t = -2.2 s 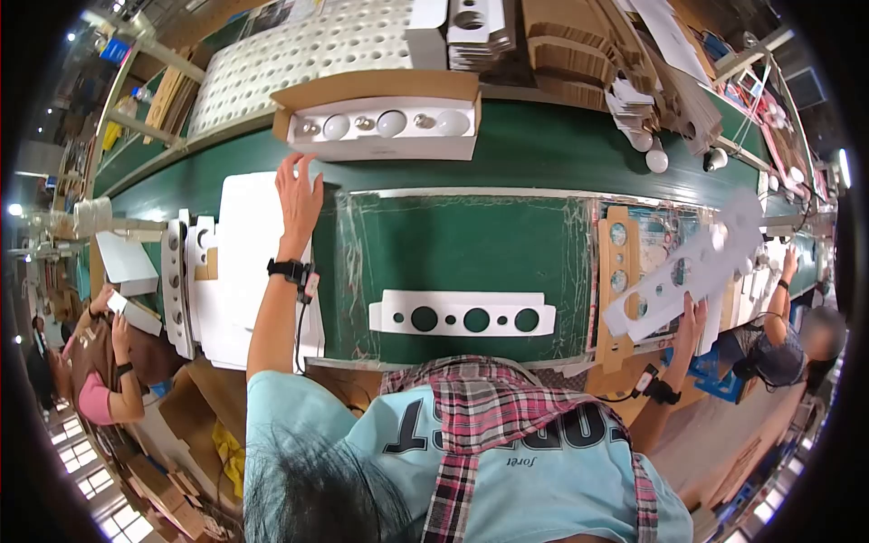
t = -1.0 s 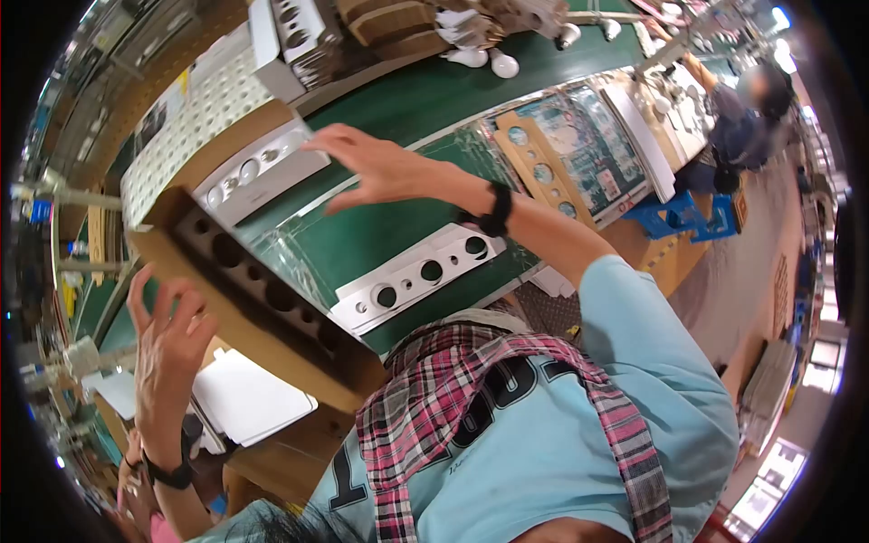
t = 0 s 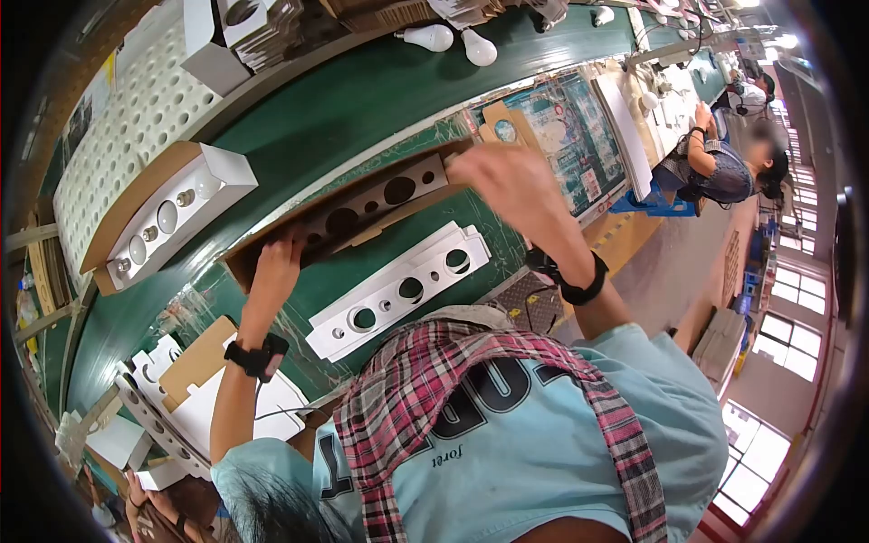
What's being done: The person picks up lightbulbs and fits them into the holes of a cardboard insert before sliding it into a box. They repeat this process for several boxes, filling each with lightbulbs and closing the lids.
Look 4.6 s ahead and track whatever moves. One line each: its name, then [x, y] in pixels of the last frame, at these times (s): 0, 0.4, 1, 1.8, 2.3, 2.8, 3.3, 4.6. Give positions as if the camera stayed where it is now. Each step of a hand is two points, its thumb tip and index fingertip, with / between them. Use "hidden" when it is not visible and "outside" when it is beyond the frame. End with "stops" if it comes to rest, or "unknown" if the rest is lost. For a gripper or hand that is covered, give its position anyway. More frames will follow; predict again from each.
long white cardboard box with brown interior: [346, 217] [351, 218] [352, 213] [365, 213] [354, 214] [354, 214] [345, 216] [295, 227]
white lightbulb: [478, 48] [478, 48] [478, 48] [451, 50] [477, 118] [368, 283] [319, 234] [285, 257]
white lightbulb: [428, 38] [428, 38] [428, 38] [428, 38] [428, 38] [428, 38] [428, 38] [296, 97]
left hand: [299, 248]/[298, 230] [312, 247]/[321, 226] [319, 233]/[326, 211] [315, 283]/[308, 256] [348, 209]/[364, 183] [337, 298]/[313, 260] [257, 265]/[242, 239] [242, 331]/[222, 313]
right hand: [455, 176]/[461, 165] [400, 198]/[395, 184] [390, 206]/[382, 200] [450, 63]/[467, 39] [508, 159]/[514, 89] [420, 312]/[368, 244] [339, 256]/[316, 216] [292, 100]/[314, 93]

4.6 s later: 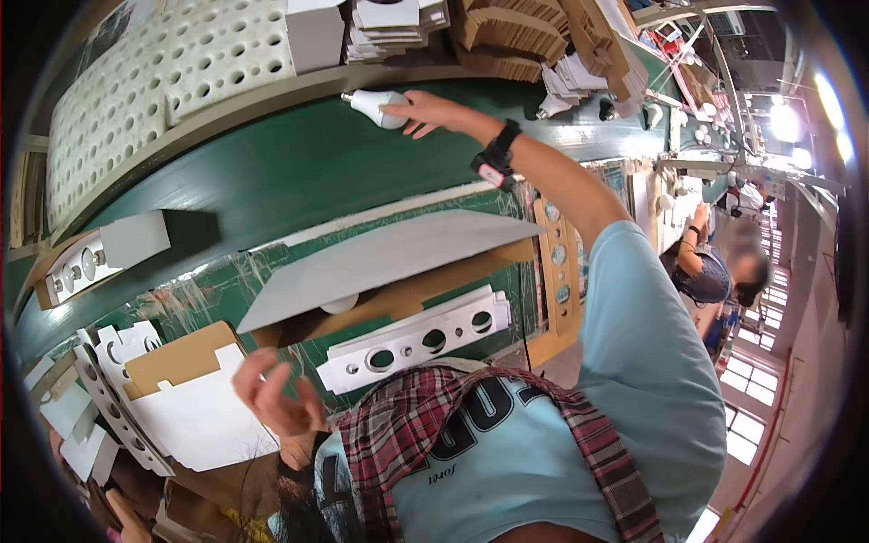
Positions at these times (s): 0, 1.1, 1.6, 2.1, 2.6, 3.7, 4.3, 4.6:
long white cardboard box with brown interior: [387, 278] [383, 266] [377, 266] [373, 267] [431, 268] [427, 313] [397, 281] [391, 281]
white lightbulb: [379, 107] [435, 266] [402, 265] [411, 265] stops
white lightbulb: hidden [579, 152] [579, 152] [579, 152] [498, 103] [530, 325] [476, 250] [470, 240]
left hand: [292, 378]/[279, 361] [336, 268]/[328, 254] [333, 264]/[331, 254] [326, 285]/[296, 271] [431, 305]/[437, 286] [479, 334]/[481, 291] [406, 302]/[419, 290] [406, 302]/[420, 290]
right hand: [381, 111]/[395, 109] [432, 277]/[444, 260] [395, 285]/[414, 253] [500, 284]/[489, 268] [498, 85]/[511, 102] [545, 350]/[542, 289] [468, 267]/[487, 255] [464, 254]/[474, 241]

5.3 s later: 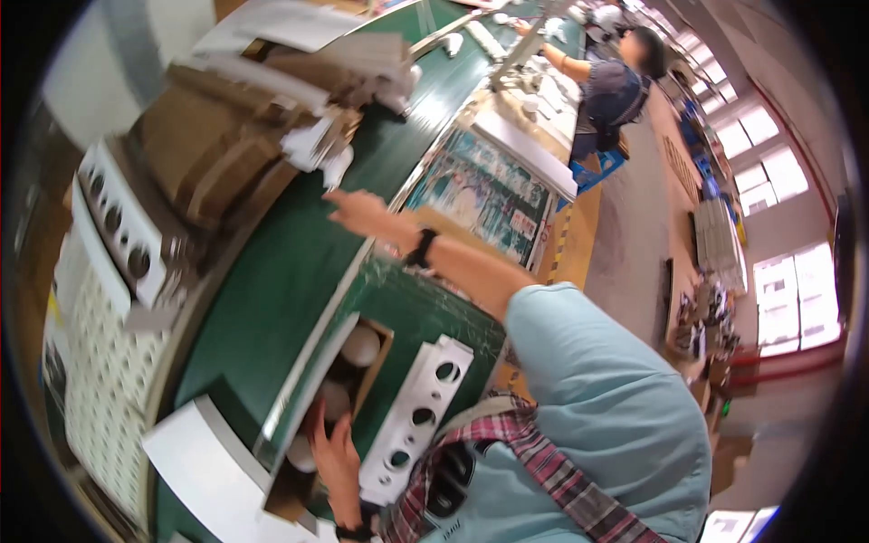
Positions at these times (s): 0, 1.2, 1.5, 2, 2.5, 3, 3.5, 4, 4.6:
long white cardboard box with brown interior: [326, 414] [315, 430] [316, 423] [314, 428] [315, 430] [316, 425] stops
white lightbulb: [335, 167] [335, 462] [307, 455] [307, 438] [308, 436] [311, 435] [318, 425] stops
white lightbulb: hidden hidden hidden hidden hidden [343, 168] [343, 168] [343, 168] [423, 289]
left hand: [347, 430]/[346, 418] [317, 486]/[315, 469] [316, 487]/[315, 468] [315, 488]/[315, 469] [317, 488]/[316, 469] [314, 488]/[314, 469] [330, 504]/[322, 495] [408, 491]/[375, 467] [423, 506]/[396, 487]
right hand: [332, 220]/[328, 197] [375, 435]/[340, 421] [323, 439]/[313, 437] [326, 428]/[317, 428] [329, 427]/[321, 431] [327, 426]/[312, 430] [381, 419]/[372, 412] [357, 200]/[347, 185] [414, 274]/[410, 266]

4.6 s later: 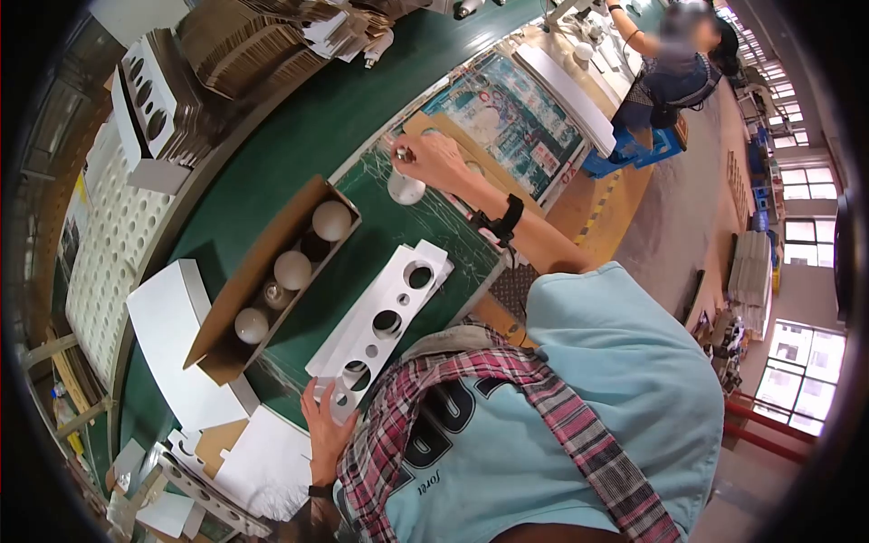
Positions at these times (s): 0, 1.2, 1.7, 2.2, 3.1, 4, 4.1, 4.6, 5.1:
white cardboard insert with holes: [379, 326] [331, 273] [350, 244] [360, 197] [314, 194] [401, 236] [400, 236] [390, 262] [263, 285]
white lightbulb: [405, 178] [407, 391] [408, 382] [412, 366] [332, 333] [383, 323] [384, 323] [368, 312] [224, 376]
white lightbulb: [377, 48] [377, 48] hidden hidden [344, 121] [442, 203] [446, 203] [433, 214] [293, 261]
left hand: [355, 415]/[331, 384] [349, 418]/[341, 366] [375, 431]/[349, 377] [352, 383]/[340, 360] [307, 364]/[293, 354] [380, 320]/[372, 311] [379, 321]/[372, 312] [371, 320]/[362, 310] [216, 377]/[209, 369]
right hand: [400, 162]/[399, 155] [404, 402]/[381, 364] [375, 349]/[385, 398] [372, 299]/[375, 352] [342, 138]/[334, 116] [430, 204]/[429, 194] [458, 211]/[458, 207] [443, 212]/[442, 201] [298, 261]/[292, 249]

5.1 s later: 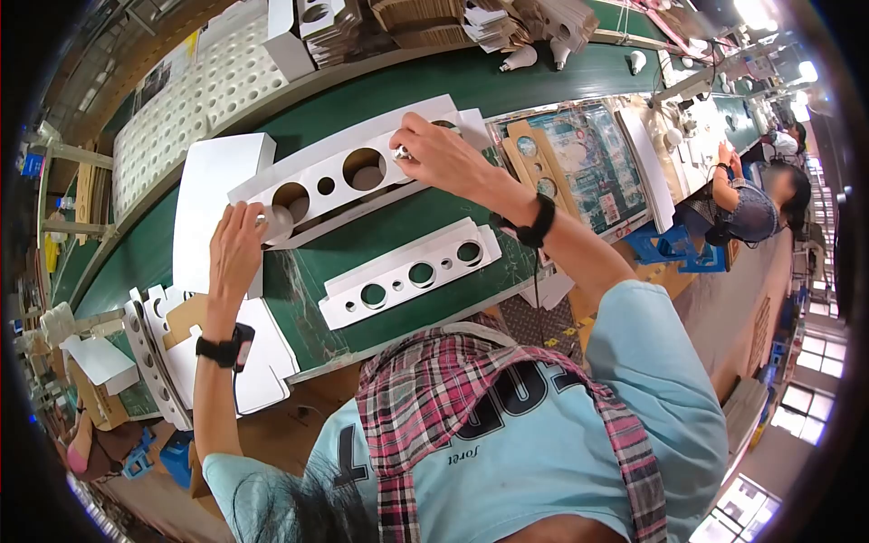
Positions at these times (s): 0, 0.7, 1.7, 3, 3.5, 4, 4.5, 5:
long white cardboard box with brown interior: [356, 183] [356, 183] [356, 183] [356, 183] [343, 177] [313, 134] [244, 138] [203, 165]
long white cardboard box with brown interior: [217, 210] [217, 210] [217, 210] [217, 210] [217, 210] [177, 199] [92, 203] [249, 246]
white cardboard insert with holes: [353, 171] [341, 178] [355, 190] [355, 187] [175, 170] stops
white lightbulb: [272, 224] [278, 215] hidden [147, 199] stops
white lightbulb: [402, 155] [373, 171] [381, 173] [379, 148] [235, 96] stops
left hand: [260, 224]/[260, 213] [259, 215]/[261, 206] [293, 212]/[298, 195] [338, 202]/[339, 182] [160, 186]/[157, 175] [130, 222]/[123, 221] [43, 281]/[35, 258] [170, 272]/[183, 230]
right hand: [403, 160]/[403, 149] [397, 166]/[394, 158] [398, 181]/[394, 170] [409, 186]/[401, 165] [403, 186]/[402, 185] [372, 141]/[374, 141] [273, 138]/[271, 139] [266, 164]/[288, 115]

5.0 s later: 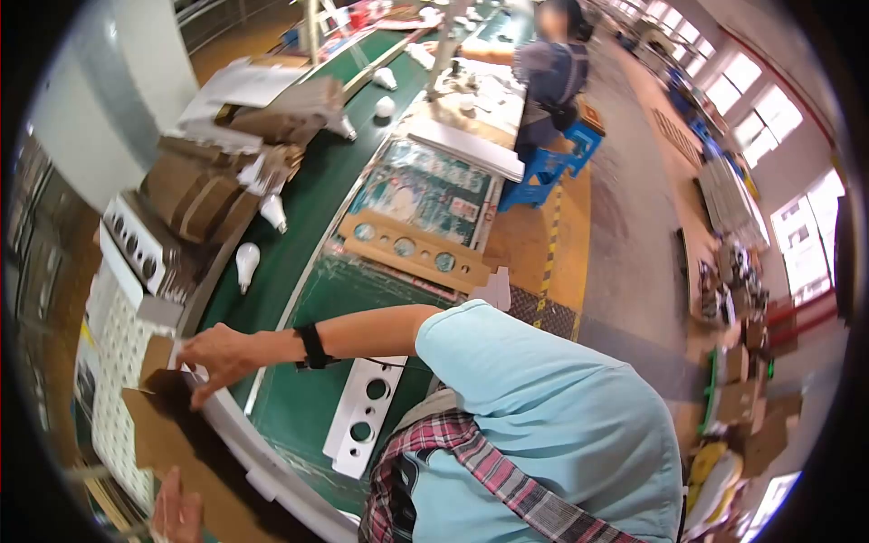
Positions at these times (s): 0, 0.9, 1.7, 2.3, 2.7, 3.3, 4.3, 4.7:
long white cardboard box with brown interior: [160, 360] [160, 360] [160, 360] [160, 446] [158, 449] [163, 482] stops
long white cardboard box with brown interior: [231, 468] [257, 401] [285, 406] [242, 405] [242, 405] [248, 402] [249, 414] [249, 414]
white lightbulb: [247, 265] [247, 265] [226, 291] [263, 294] [217, 341] [230, 329] [265, 444] [252, 434]
left hand: [204, 513]/[190, 484] [236, 455]/[200, 462] [243, 496]/[243, 489] [175, 412]/[180, 410] [149, 424]/[144, 418] [267, 465]/[245, 447] [274, 454]/[257, 433] [266, 460]/[259, 450]
right hand: [201, 411]/[189, 367] [286, 307]/[288, 319] [224, 280]/[233, 280] [281, 255]/[267, 269] [286, 278]/[277, 279] [248, 314]/[222, 327] [301, 439]/[254, 427] [264, 438]/[265, 416]

